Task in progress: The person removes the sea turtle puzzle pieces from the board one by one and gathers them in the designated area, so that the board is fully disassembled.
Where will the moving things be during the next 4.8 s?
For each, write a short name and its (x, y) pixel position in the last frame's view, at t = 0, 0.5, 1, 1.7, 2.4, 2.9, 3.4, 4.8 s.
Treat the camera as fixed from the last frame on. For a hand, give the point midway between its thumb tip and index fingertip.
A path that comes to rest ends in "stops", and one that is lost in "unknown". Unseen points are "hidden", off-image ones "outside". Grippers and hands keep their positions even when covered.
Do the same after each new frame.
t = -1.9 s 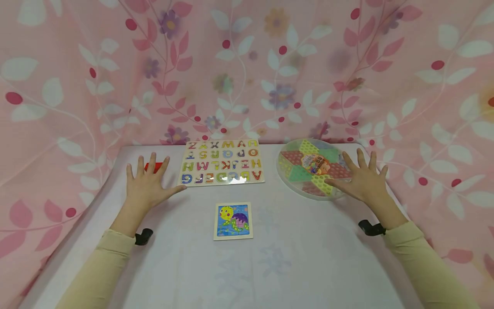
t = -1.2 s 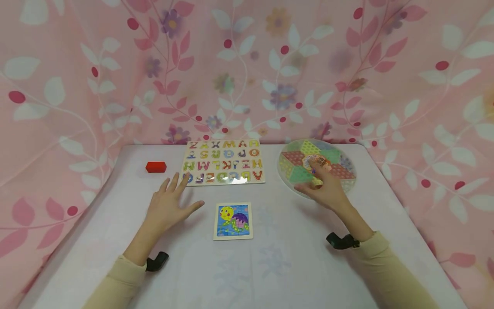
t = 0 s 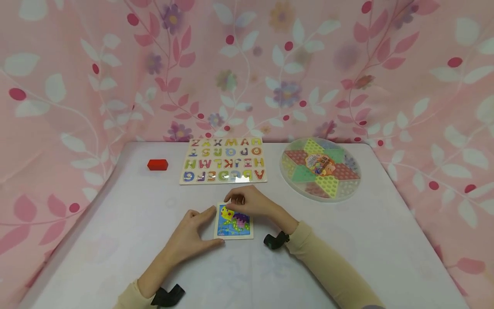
blue and yellow puzzle piece with turtle face: (225, 211) (225, 211) (225, 211) (224, 211) (225, 211) (226, 210) (226, 210) (261, 204)
right hand: (225, 207) (225, 207) (222, 207) (219, 209) (221, 213) (220, 212) (220, 212) (260, 205)

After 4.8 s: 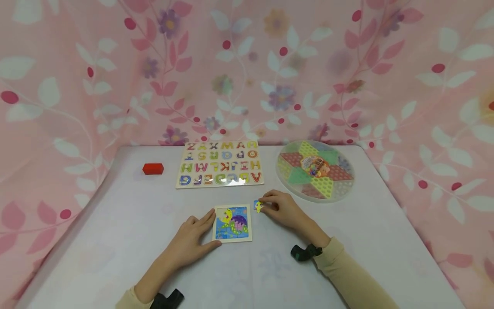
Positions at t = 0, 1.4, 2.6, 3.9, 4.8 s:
right hand: (258, 207) (249, 200) (225, 219) stops

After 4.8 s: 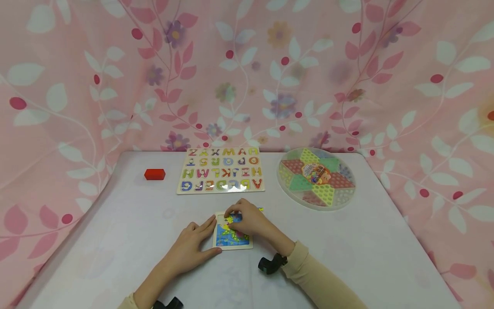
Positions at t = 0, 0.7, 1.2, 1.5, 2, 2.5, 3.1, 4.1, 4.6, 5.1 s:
blue puzzle edge piece with yellow patch: (234, 219) (235, 218) (235, 218) (236, 218) (236, 215) (265, 203) (274, 211) stops
right hand: (224, 224) (230, 220) (230, 220) (230, 221) (232, 218) (264, 206) (274, 212) (275, 212) (275, 209) (245, 211)

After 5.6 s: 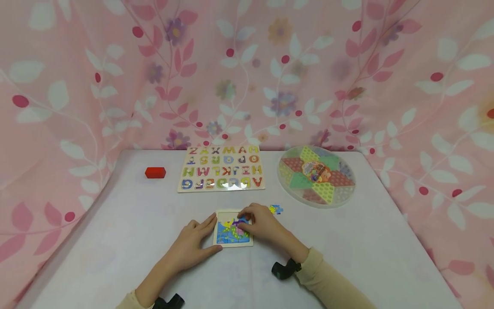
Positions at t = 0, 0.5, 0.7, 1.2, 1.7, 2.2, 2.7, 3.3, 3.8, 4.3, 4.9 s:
blue sky corner puzzle piece: (242, 219) (243, 220) (241, 220) (240, 219) (239, 218) (240, 218) (240, 218) (240, 218) (281, 203) (291, 208) (290, 208)
right hand: (235, 224) (236, 224) (235, 225) (236, 221) (236, 222) (236, 222) (236, 222) (237, 221) (277, 207) (288, 211) (287, 210)

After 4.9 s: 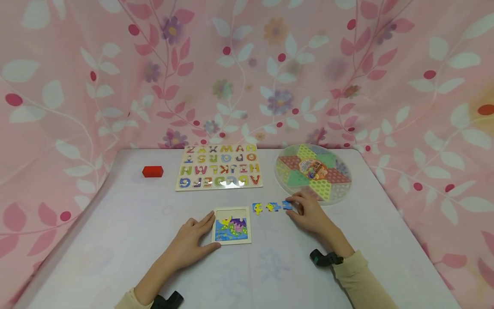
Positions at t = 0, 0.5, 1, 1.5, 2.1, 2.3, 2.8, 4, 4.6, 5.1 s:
right hand: (285, 208) (285, 208) (281, 201) (229, 209) (218, 229) stops

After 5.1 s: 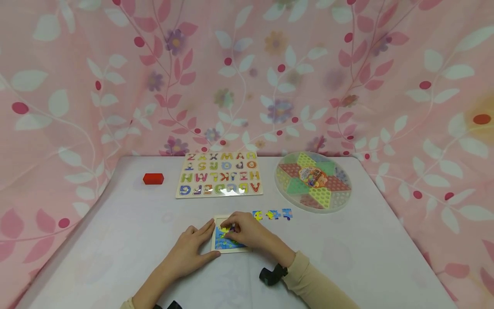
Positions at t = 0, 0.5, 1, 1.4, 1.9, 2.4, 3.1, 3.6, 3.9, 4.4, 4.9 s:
blue puzzle piece with turtle flipper: (222, 232) (222, 231) (222, 229) (245, 220) (259, 230) (258, 229) (257, 229) hidden hidden hidden hidden
right hand: (220, 234) (219, 234) (221, 231) (245, 224) (259, 233) (260, 233) (259, 228) (236, 226) (227, 233) stops

